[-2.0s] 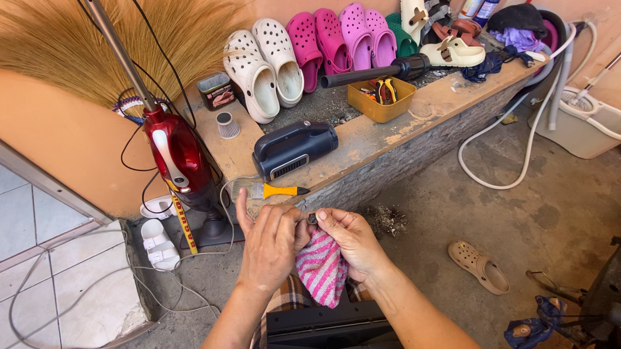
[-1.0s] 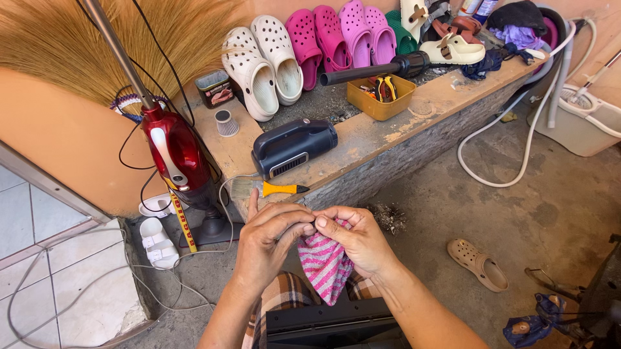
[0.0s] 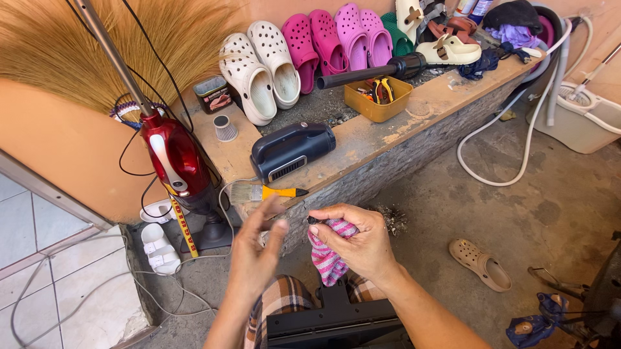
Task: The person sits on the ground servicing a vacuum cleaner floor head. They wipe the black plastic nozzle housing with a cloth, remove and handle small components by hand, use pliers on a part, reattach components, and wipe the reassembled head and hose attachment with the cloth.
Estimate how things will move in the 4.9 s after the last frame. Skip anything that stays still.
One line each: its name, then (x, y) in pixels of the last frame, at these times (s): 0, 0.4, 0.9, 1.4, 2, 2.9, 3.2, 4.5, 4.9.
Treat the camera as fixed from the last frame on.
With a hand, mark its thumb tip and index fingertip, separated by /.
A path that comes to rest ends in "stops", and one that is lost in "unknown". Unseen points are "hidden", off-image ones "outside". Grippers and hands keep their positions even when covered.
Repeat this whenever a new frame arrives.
pink striped cloth: (330, 254) (341, 248) (419, 249) (429, 286) (423, 302) (434, 315) (439, 316) (435, 346) (431, 346)
small black wheel: (312, 220) (320, 220) (400, 231) hidden hidden hidden hidden (400, 328) (393, 330)
left hand: (281, 226)/(280, 203) (315, 223)/(318, 215) (387, 234)/(384, 230) (366, 273)/(365, 269) (372, 275)/(367, 271) (400, 300)/(388, 278) (405, 302)/(399, 286) (369, 324)/(366, 298) (366, 325)/(365, 299)
right hand: (315, 230)/(313, 217) (327, 228)/(325, 216) (402, 237)/(408, 223) (442, 293)/(434, 272) (414, 301)/(420, 293) (415, 307)/(413, 296) (420, 308)/(423, 297) (401, 334)/(398, 325) (395, 336)/(402, 325)

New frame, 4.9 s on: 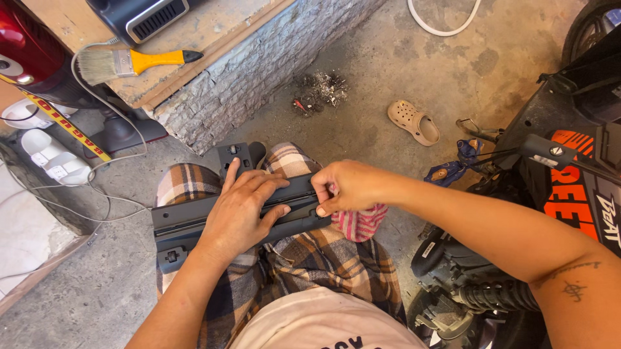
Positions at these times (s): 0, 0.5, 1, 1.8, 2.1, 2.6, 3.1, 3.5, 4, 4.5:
pink striped cloth: (358, 220) (366, 226) (366, 170) (306, 158) (223, 131) (200, 175) (187, 173) (167, 180) (162, 181) (186, 236)
black vacuum floor head: (241, 219) (241, 217) (240, 217) (252, 212) (252, 212) (262, 221) (265, 219) (275, 211) (278, 209) (266, 228)
left hand: (287, 211)/(285, 185) (288, 210)/(285, 183) (289, 208)/(285, 183) (163, 188)/(161, 170) (191, 266)/(157, 217) (221, 258)/(181, 199) (216, 262)/(175, 199) (220, 252)/(175, 193) (216, 250)/(176, 193) (223, 276)/(139, 201)
right hand: (322, 216)/(330, 204) (337, 225)/(334, 206) (331, 220)/(324, 210) (307, 167)/(288, 145) (202, 206)/(197, 197) (194, 256)/(180, 250) (189, 251)/(170, 253) (193, 244)/(176, 241) (173, 244)/(166, 242) (210, 251)/(160, 228)

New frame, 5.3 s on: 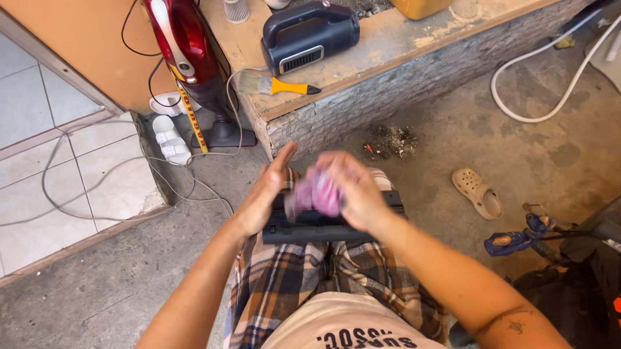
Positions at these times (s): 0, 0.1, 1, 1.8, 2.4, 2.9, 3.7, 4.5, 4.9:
pink striped cloth: (315, 192) (327, 153) (358, 135) (266, 138) (243, 230) (246, 237) (257, 231) stops
black vacuum floor head: (330, 223) (330, 223) (330, 223) (330, 223) (338, 205) (345, 211) stops
yellow and black pliers: hidden hidden outside outside (333, 171) (257, 214) (243, 227) (287, 210) (299, 208)
left hand: (275, 175)/(290, 141) (321, 184)/(312, 130) (359, 140)/(365, 127) (286, 140)/(279, 138) (259, 248)/(258, 183) (260, 255)/(262, 195) (273, 252)/(270, 203) (271, 254)/(269, 198) (270, 253)/(270, 197)
right hand: (335, 165)/(317, 161) (368, 120)/(324, 123) outside outside (373, 196)/(383, 178) (289, 212)/(285, 203) (249, 220)/(231, 209) (322, 183)/(272, 187) (347, 185)/(287, 186)

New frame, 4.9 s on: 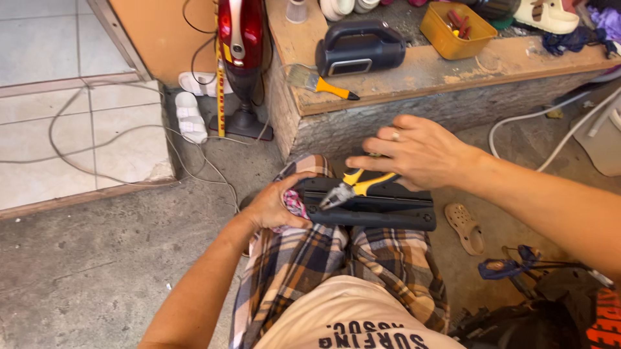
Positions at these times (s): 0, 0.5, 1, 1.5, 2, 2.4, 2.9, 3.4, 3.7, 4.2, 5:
pink striped cloth: (293, 205) (290, 201) (281, 187) (282, 178) (280, 183) (293, 194) (294, 197) (295, 198) (296, 200) (296, 205) (296, 205)
black vacuum floor head: (369, 204) (363, 199) (368, 189) (369, 182) (369, 184) (376, 179) (371, 187) (376, 193) (379, 198) (376, 205) (372, 202)
yellow and black pliers: (351, 185) (361, 150) (352, 89) (362, 84) (369, 87) stops
left hand: (306, 226)/(314, 176) (304, 223)/(313, 171) (296, 215)/(303, 151) (298, 202)/(298, 147) (296, 207)/(298, 150) (307, 220)/(314, 163) (305, 220)/(315, 170) (307, 220)/(317, 172) (308, 222)/(317, 172) (309, 227)/(317, 174) (307, 229)/(315, 175)
right hand: (400, 173)/(351, 161) (384, 176)/(362, 135) (360, 111)/(369, 86) (368, 102)/(377, 86) (366, 102)/(365, 87) (322, 203)/(309, 190) (313, 207)/(316, 199) (320, 208)/(317, 198) (323, 210)/(322, 200) (339, 193)/(335, 190) (327, 195)/(325, 193)

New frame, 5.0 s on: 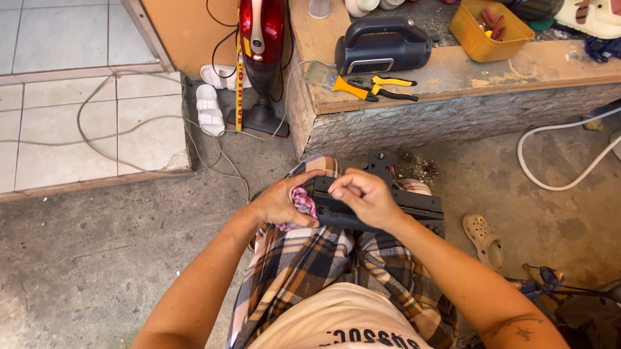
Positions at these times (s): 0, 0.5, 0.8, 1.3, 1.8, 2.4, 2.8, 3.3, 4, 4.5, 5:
pink striped cloth: (302, 204) (309, 188) (323, 188) (287, 186) (269, 180) (264, 177) (265, 190) (270, 184) (280, 162) (271, 164) (220, 145)
thin metal axle pin: hidden hidden hidden (291, 153) (271, 148) (270, 148) (262, 147) (263, 147) (269, 137) (274, 130) (303, 121)
left hand: (311, 228)/(323, 174) (318, 174)/(322, 162) (330, 166)/(323, 161) (289, 159)/(285, 159) (268, 153)/(267, 152) (267, 153)/(265, 153) (259, 155)/(268, 155) (258, 151)/(268, 157) (282, 142)/(278, 131) (267, 130)/(265, 129) (195, 95)/(203, 117)
right hand: (333, 195)/(332, 193) (353, 159)/(343, 161) (330, 153)/(321, 154) (309, 129)/(308, 135) (285, 147)/(281, 130) (276, 146)/(277, 136) (289, 81)/(292, 79) (270, 145)/(263, 140) (286, 134)/(283, 140) (290, 123)/(293, 122) (363, 78)/(360, 97)

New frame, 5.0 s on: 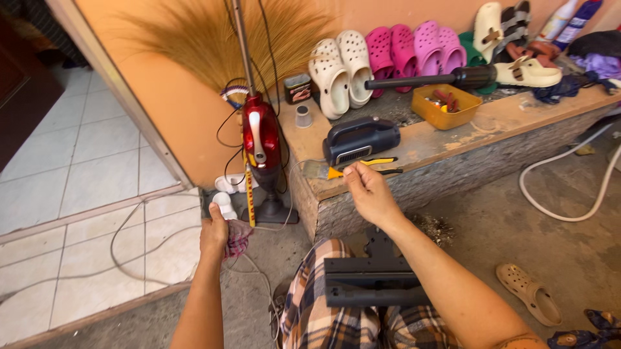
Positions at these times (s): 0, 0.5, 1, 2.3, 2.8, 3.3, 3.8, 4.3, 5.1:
pink striped cloth: (236, 238) (312, 139) (317, 142) stops
small black wheel: hidden hidden hidden (358, 239) (358, 237) (343, 232) (334, 234) (319, 235) (334, 237)
thin metal axle pin: (302, 212) (321, 201) (337, 192) (343, 240) (341, 242) (343, 243) hidden hidden hidden
left hand: (213, 199)/(220, 215) (304, 133)/(298, 134) (319, 191)/(323, 183) (338, 244)/(332, 230) (336, 244)/(338, 236) (343, 245)/(345, 244) (331, 245)/(331, 242) (306, 245)/(316, 246) (319, 248)/(327, 249)
right hand: (345, 170)/(346, 184) (368, 165)/(367, 176) (342, 190)/(342, 199) (363, 241)/(351, 234) (367, 236)/(357, 230) (352, 238)/(349, 231) (344, 234)/(341, 235) (374, 206)/(369, 211) (347, 249)/(339, 227)

